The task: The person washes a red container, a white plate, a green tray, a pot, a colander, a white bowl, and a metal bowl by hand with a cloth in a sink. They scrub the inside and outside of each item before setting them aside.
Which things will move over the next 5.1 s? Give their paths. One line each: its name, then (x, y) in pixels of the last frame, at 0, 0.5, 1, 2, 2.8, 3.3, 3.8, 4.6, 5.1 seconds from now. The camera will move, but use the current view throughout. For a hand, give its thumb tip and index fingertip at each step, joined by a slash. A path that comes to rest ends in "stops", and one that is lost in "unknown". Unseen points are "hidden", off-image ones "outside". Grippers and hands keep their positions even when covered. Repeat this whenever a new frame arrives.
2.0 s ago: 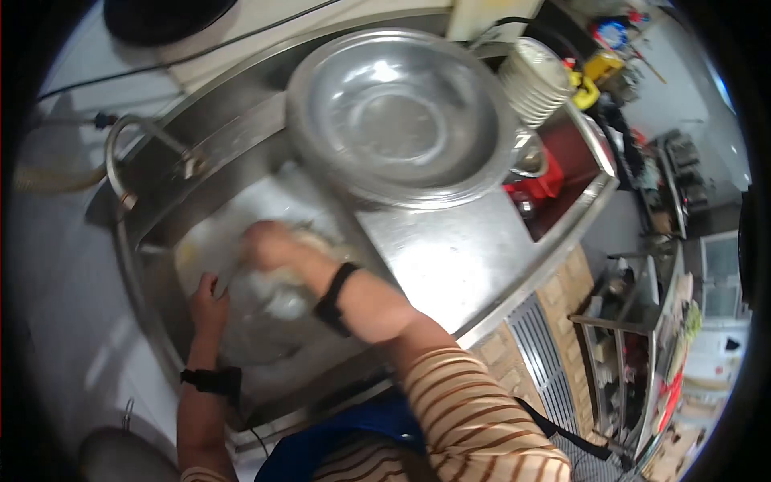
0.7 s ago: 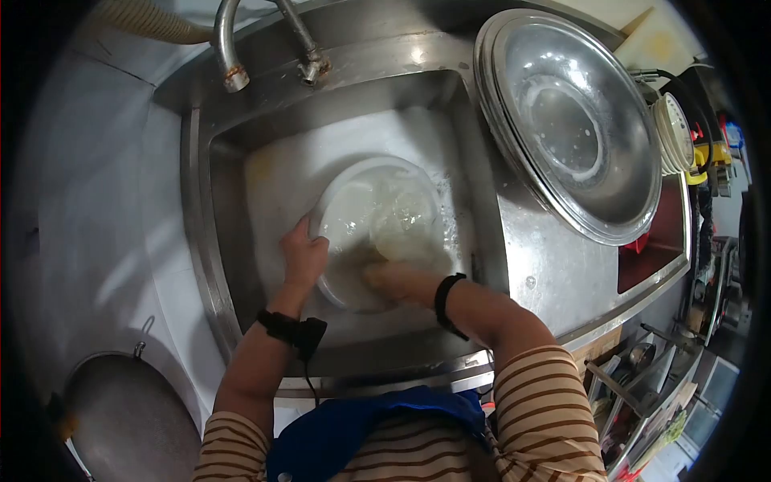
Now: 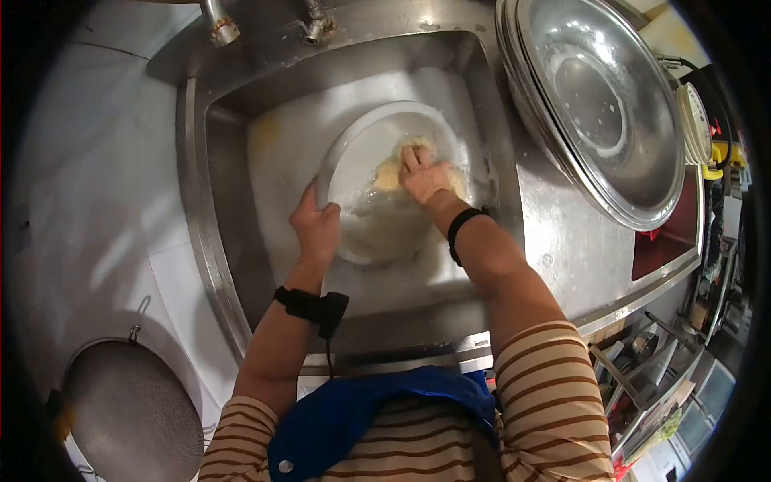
white plastic bowl: (388, 183) (386, 168) (383, 208) (345, 203) (324, 202) (353, 194) (316, 186) (314, 188) (346, 199)
beige dish cloth: (412, 171) (351, 230) (399, 150) (398, 165) (424, 187) (381, 170) (426, 236) (400, 178) (362, 151)
left hand: (330, 206)/(323, 177) (315, 198)/(304, 169) (314, 211)/(314, 191) (295, 239)/(281, 212) (260, 211)/(277, 206) (320, 202)/(317, 201) (238, 226)/(248, 206) (280, 188)/(289, 172) (299, 150)/(332, 146)
right hand: (409, 179)/(399, 164) (358, 248)/(352, 223) (394, 157)/(378, 141) (421, 208)/(380, 164) (419, 189)/(412, 174) (368, 217)/(335, 188) (396, 202)/(392, 197) (413, 197)/(410, 175) (367, 190)/(351, 160)

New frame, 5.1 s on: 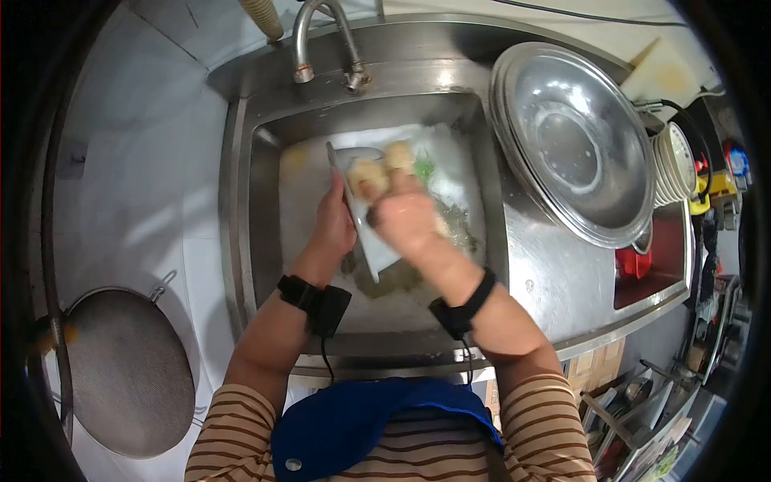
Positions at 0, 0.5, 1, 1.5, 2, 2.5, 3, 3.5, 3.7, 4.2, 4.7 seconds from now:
white plastic bowl: (366, 217) (341, 207) (366, 263) (337, 220) (353, 211) (359, 226) (386, 215) (393, 240) (397, 236) (376, 212) (579, 172)
beige dish cloth: (383, 181) (421, 287) (364, 193) (386, 218) (417, 230) (420, 234) (396, 256) (417, 245) (365, 213) (487, 231) (489, 317)
left hand: (336, 172)/(360, 174) (279, 191)/(297, 190) (363, 221)/(362, 209) (307, 219)/(305, 210) (339, 223)/(336, 206) (398, 277)/(393, 235) (328, 225)/(320, 193) (331, 236)/(334, 199) (331, 234)/(328, 203) (322, 247)/(362, 215) (431, 365)/(563, 382)
right hand: (383, 210)/(374, 187) (414, 264)/(408, 253) (373, 219)/(352, 211) (387, 228)/(378, 206) (416, 237)/(409, 222) (422, 230)/(411, 203) (377, 271)/(377, 264) (408, 233)/(410, 227) (356, 210)/(354, 196) (469, 258)/(470, 242) (459, 336)/(442, 331)

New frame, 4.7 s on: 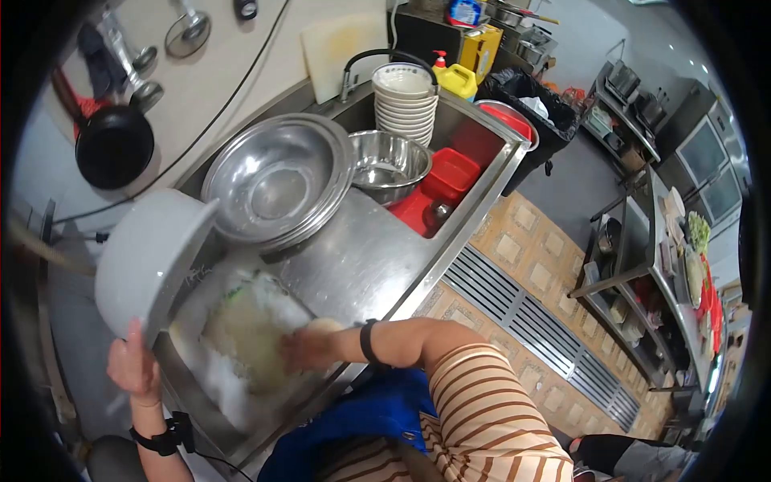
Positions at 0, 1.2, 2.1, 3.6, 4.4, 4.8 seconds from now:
white plastic bowl: (151, 259) (470, 140) (456, 148) stops
beige dish cloth: (316, 337) hidden (306, 304) (296, 301) (265, 313) (227, 333)
wide metal bowl: (277, 181) (277, 181) (256, 192) (198, 313) (243, 318) (247, 320)
left hand: (130, 340)/(130, 319) (456, 150)/(450, 152) (188, 192)/(185, 192) (145, 369)/(143, 364) (209, 332)/(195, 321) (214, 339)/(206, 326)
right hand: (304, 365)/(290, 369) (308, 312)/(297, 299) (313, 301)/(293, 290) (297, 297)/(284, 277) (261, 312)/(263, 291) (221, 331)/(213, 314)

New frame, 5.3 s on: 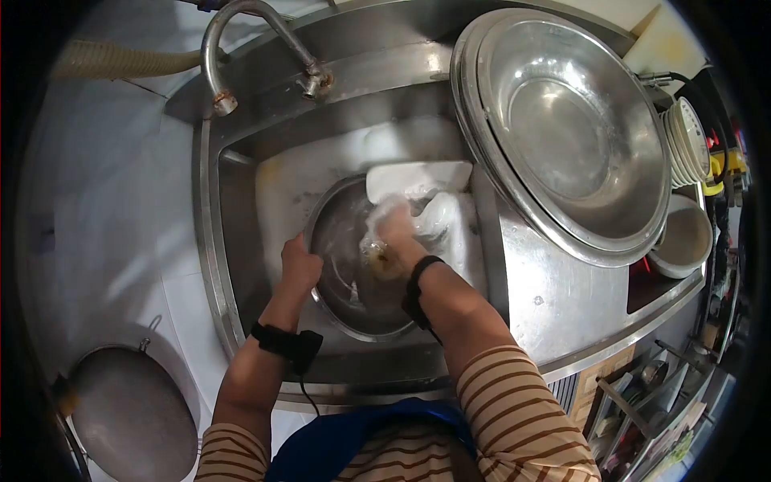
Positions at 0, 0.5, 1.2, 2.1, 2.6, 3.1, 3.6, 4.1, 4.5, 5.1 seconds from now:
beige dish cloth: (385, 247) (348, 216) (338, 253) (379, 229) (394, 236) (388, 260) (367, 320) (374, 198) (413, 256) (333, 274)
wide metal bowl: (373, 255) (349, 274) (340, 278) (348, 258) (344, 263) (363, 269) (341, 244) (356, 260) (361, 238) (375, 246)
left hand: (313, 253)/(315, 230) (291, 277)/(294, 251) (303, 242)/(305, 227) (296, 240)/(298, 224) (289, 260)/(283, 246) (302, 258)/(303, 229) (286, 252)/(288, 227) (294, 258)/(298, 234) (299, 249)/(295, 217) (313, 249)/(320, 246)
right hand: (376, 234)/(379, 214) (341, 213)/(340, 176) (319, 246)/(316, 207) (361, 207)/(373, 177) (377, 215)/(385, 192) (387, 252)/(400, 227) (351, 308)/(337, 298) (362, 212)/(348, 205) (406, 253)/(407, 247) (325, 260)/(318, 239)

